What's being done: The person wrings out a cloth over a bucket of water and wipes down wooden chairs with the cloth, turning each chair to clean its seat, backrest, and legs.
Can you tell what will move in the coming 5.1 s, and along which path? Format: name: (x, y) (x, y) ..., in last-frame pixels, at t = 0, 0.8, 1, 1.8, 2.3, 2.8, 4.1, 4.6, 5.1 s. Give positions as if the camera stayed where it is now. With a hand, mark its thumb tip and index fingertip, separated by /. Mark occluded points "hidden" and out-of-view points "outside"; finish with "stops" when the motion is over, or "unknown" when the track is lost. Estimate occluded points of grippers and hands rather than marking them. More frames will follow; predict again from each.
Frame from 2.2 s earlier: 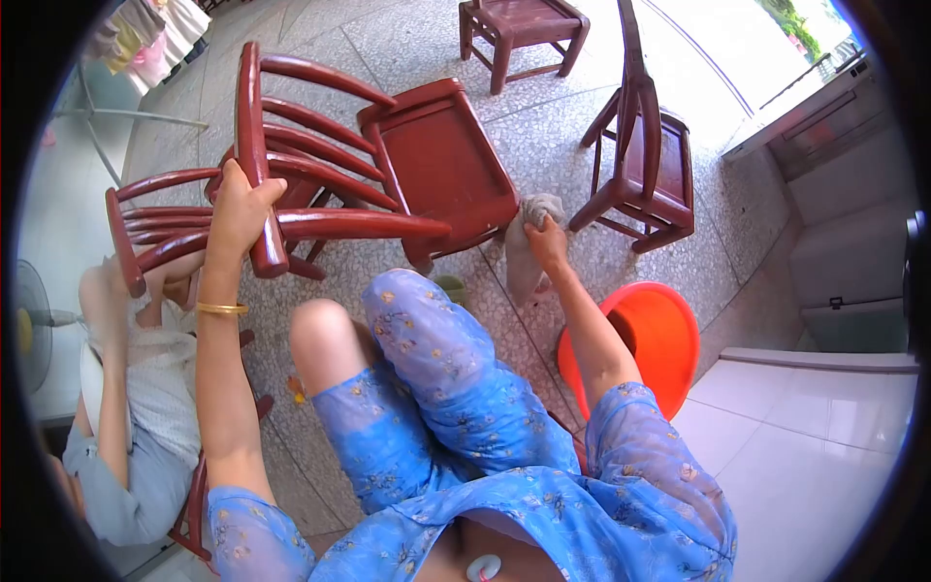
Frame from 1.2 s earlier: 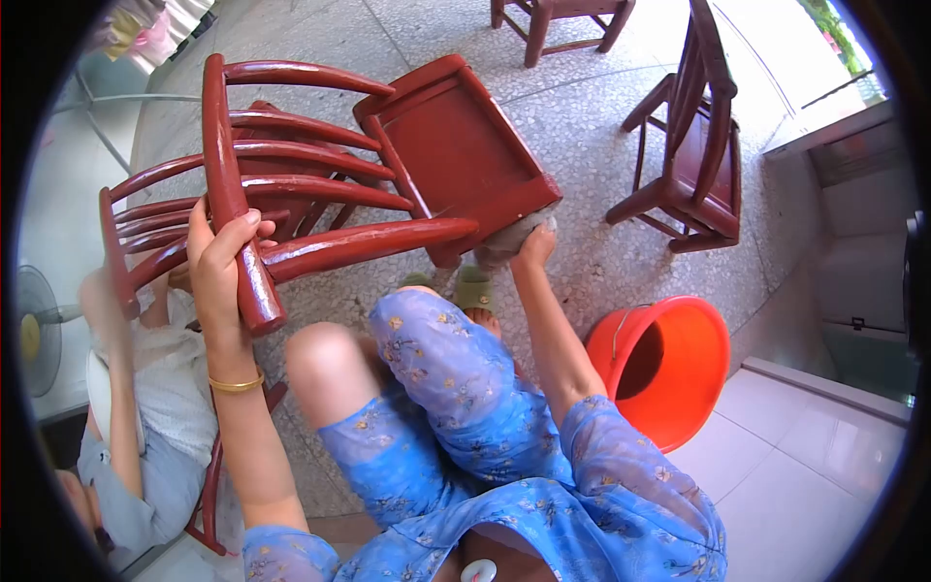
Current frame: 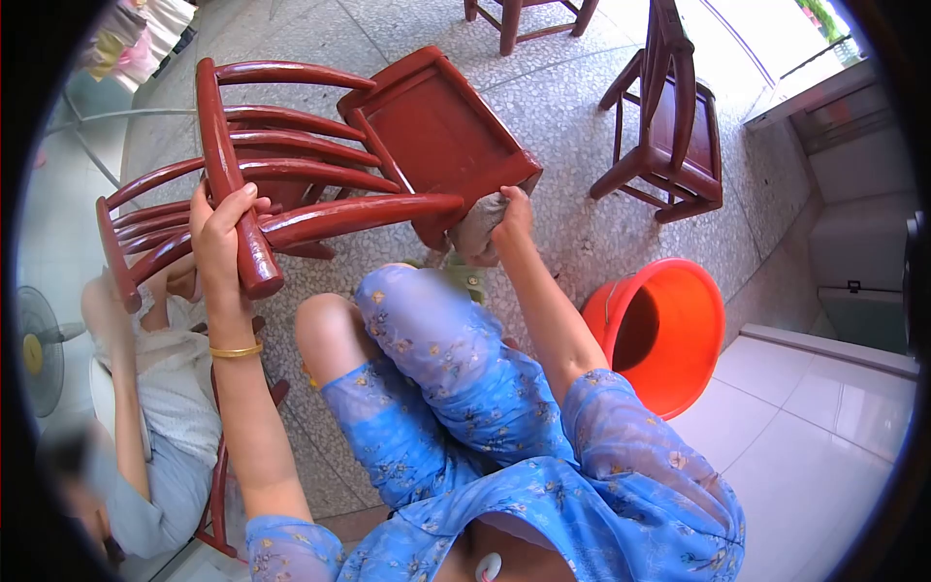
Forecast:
red wooden chair: (375, 154) (363, 150) (362, 143) (422, 178) (444, 164) (465, 86) (318, 133) (356, 132) (367, 144)
grey cleaning cloth: (479, 228) (477, 230) (489, 230) (557, 176) (582, 142) (558, 83) (449, 53) (424, 24) (510, 82)
left hand: (251, 185)/(242, 171) (247, 191)/(231, 171) (246, 183)/(228, 162) (184, 258)/(209, 240) (275, 171)/(313, 151) (377, 137)/(325, 92) (171, 294)/(166, 280) (178, 324)/(174, 308) (186, 348)/(180, 334)
right hand: (504, 188)/(505, 186) (504, 198)/(496, 187) (514, 192)/(508, 183) (554, 124)/(556, 119) (531, 172)/(555, 136) (528, 97)/(554, 74) (425, 3)/(444, 7) (417, 11)/(425, 8) (525, 38)/(541, 40)

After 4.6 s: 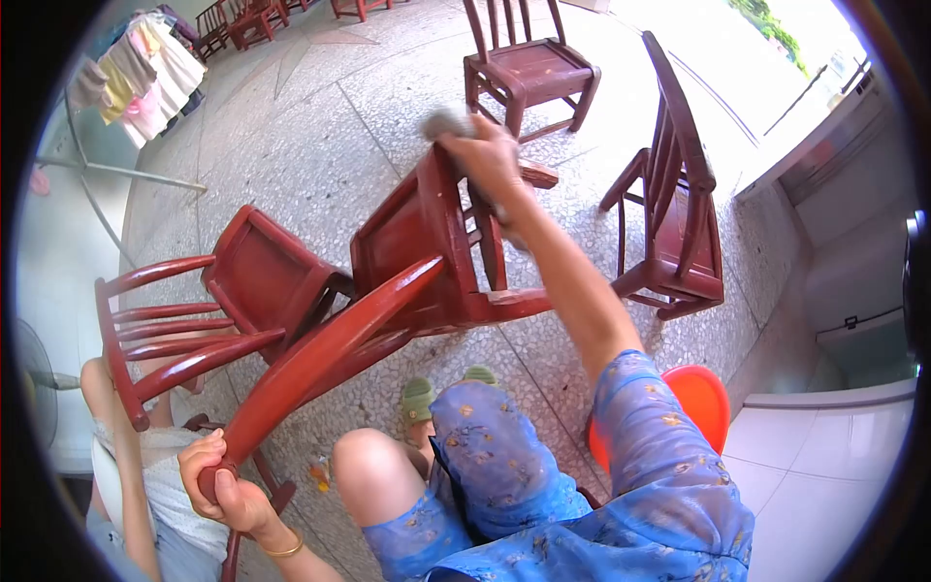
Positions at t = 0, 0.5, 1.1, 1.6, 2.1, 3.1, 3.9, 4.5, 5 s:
red wooden chair: (407, 284) (410, 288) (412, 312) (430, 340) (468, 388) (447, 380) (450, 405) (449, 375) (438, 362)
grey cleaning cloth: (463, 153) (527, 201) (541, 218) (553, 242) (580, 301) (543, 260) (552, 331) (550, 253) (544, 262)
left hand: (227, 477)/(217, 458) (232, 495)/(221, 478) (236, 496)/(227, 481) (250, 506)/(246, 495) (289, 530)/(284, 523) (288, 540)/(280, 531) (278, 534)/(274, 528) stops
right hand: (457, 138)/(462, 132) (543, 155)/(556, 155) (556, 162)/(558, 152) (539, 269)/(560, 246) (579, 289)/(578, 268) (546, 251)/(537, 222) (556, 320)/(546, 309) (551, 246)/(544, 222) (533, 246)/(524, 233)

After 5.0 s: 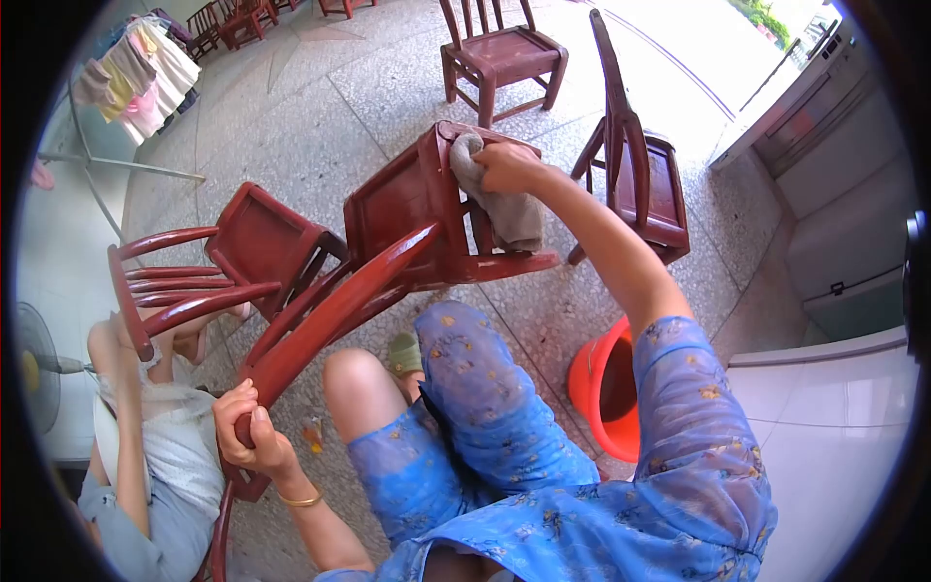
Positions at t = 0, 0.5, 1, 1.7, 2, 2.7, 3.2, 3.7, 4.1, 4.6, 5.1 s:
red wooden chair: (400, 255) (388, 253) (398, 250) (410, 240) (407, 237) (411, 231) (402, 249) (397, 270) (390, 279) (383, 276) (395, 268)
grey cleaning cloth: (498, 196) (483, 169) (494, 203) (502, 182) (529, 197) (509, 182) (483, 218) (502, 260) (510, 276) (497, 259) (516, 249)
left hand: (260, 414)/(253, 406) (263, 425)/(255, 415) (273, 432)/(262, 422) (266, 417)/(257, 406) (259, 411)/(250, 400) (261, 404)/(253, 387) (267, 414)/(262, 406) (257, 420)/(257, 415) (260, 421)/(259, 418) (272, 424)/(268, 416) (314, 412)/(285, 404)
right hand: (486, 183)/(480, 174) (488, 179)/(488, 163) (484, 168)/(483, 159) (504, 166)/(497, 150) (551, 159)/(545, 155) (512, 167)/(501, 157) (502, 245)/(492, 230) (487, 265)/(473, 238) (505, 273)/(495, 257) (475, 225)/(471, 207) (512, 227)/(518, 216)

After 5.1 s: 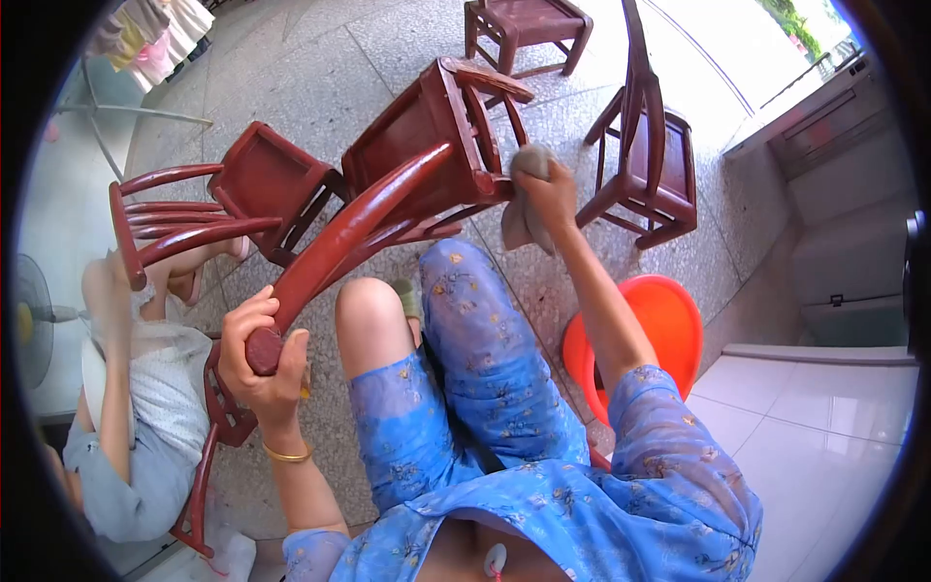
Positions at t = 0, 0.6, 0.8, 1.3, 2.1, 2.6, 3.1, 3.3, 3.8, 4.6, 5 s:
red wooden chair: (404, 186) (429, 169) (421, 169) (421, 155) (431, 153) (514, 109) (534, 97) (554, 100) (467, 141) (380, 177) (380, 192)
grey cleaning cloth: (525, 196) (559, 180) (551, 192) (564, 180) (565, 212) (519, 101) (519, 169) (491, 181) (510, 160) (426, 118) (423, 126)
left hand: (302, 333)/(273, 323) (259, 342)/(248, 323) (240, 334)/(237, 323) (242, 326)/(235, 314) (264, 286)/(246, 257) (417, 131)/(427, 76) (466, 123)/(461, 54) (486, 103)/(502, 42) outside (187, 173)/(196, 155) (179, 202)/(184, 181)
right hand: (523, 173)/(531, 164) (558, 167)/(566, 178) (521, 173)/(530, 176) (553, 173)/(561, 178) (577, 186)/(574, 192) (498, 101)/(517, 89) (556, 151)/(556, 155) (520, 157)/(509, 155) (506, 104)/(493, 109) (419, 69)/(431, 75) (406, 80)/(412, 85)

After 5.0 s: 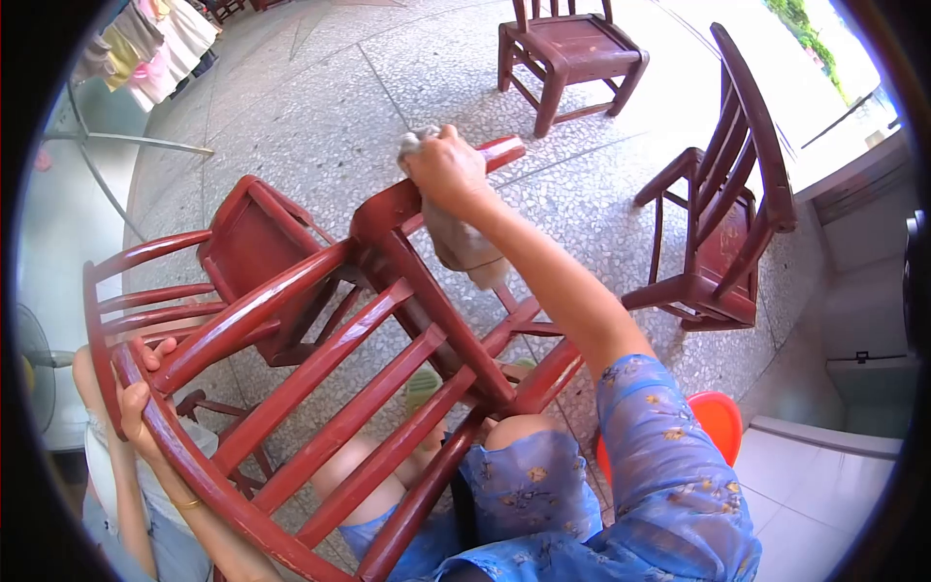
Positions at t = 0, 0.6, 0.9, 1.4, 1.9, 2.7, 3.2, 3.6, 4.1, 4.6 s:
red wooden chair: (400, 338) (398, 347) (406, 361) (441, 361) (441, 429) (378, 342) (353, 316) (339, 333) (330, 345) (371, 346)
grey cleaning cloth: (454, 218) (528, 196) (511, 256) (532, 269) (563, 314) (446, 297) (372, 202) (438, 300) (403, 251) (523, 330)
left hand: (136, 388)/(137, 339) (128, 350)/(146, 320) (118, 351)/(138, 316) (119, 353)/(131, 308) (286, 567)/(203, 481) (188, 382)/(193, 362) (151, 374)/(186, 340) (159, 382)/(178, 336) (167, 394)/(183, 358) (166, 385)/(190, 345)
right hand: (430, 150)/(438, 153) (566, 133)/(565, 142) (513, 249)/(533, 213) (540, 272)/(566, 244) (557, 323)/(585, 301) (444, 317)/(455, 287) (371, 201)/(374, 184) (435, 299)/(439, 288) (404, 257)/(404, 238) (502, 352)/(512, 327)

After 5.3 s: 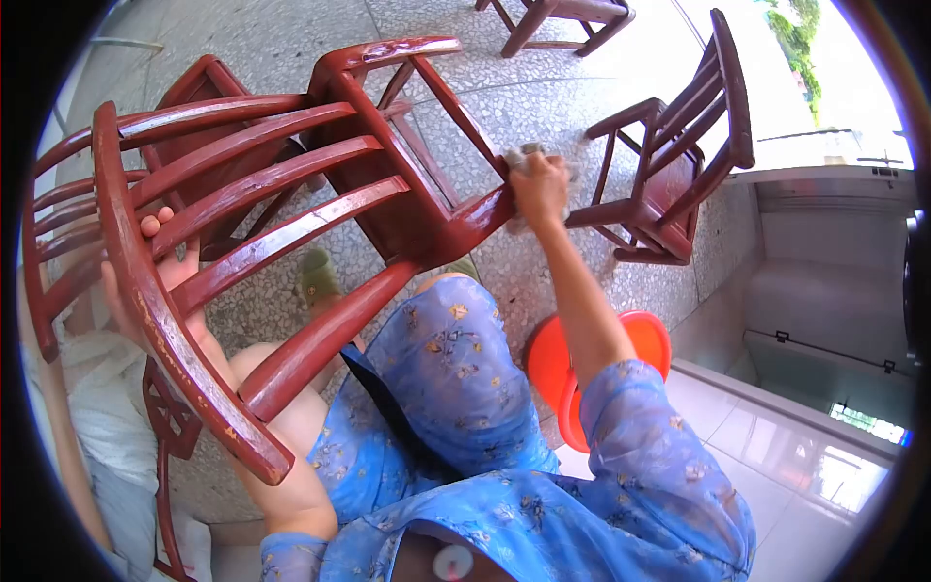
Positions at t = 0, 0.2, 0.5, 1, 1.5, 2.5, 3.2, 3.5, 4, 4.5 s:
red wooden chair: (349, 182) (351, 179) (354, 175) (365, 173) (365, 171) (316, 168) (205, 194) (202, 200) (189, 225) (237, 291)
grey cleaning cloth: (531, 172) (504, 184) (547, 162) (484, 198) (553, 167) (431, 94) (284, 99) (195, 128) (213, 104) (122, 340)
left hand: (105, 275)/(133, 212) (106, 272)/(132, 212) (103, 270)/(133, 208) (104, 259)/(131, 198) (100, 270)/(133, 205) (100, 268)/(134, 210) (102, 273)/(130, 224) (103, 275)/(131, 226) (98, 269)/(117, 214) (99, 298)/(105, 238)
right hand: (519, 170)/(529, 161) (504, 183)/(517, 172) (553, 148)/(559, 146) (482, 210)/(494, 198) (546, 165)/(556, 162) (394, 53)/(402, 42) (269, 96)/(284, 83) (161, 104)/(188, 84) (174, 88)/(195, 61) (199, 443)/(156, 414)

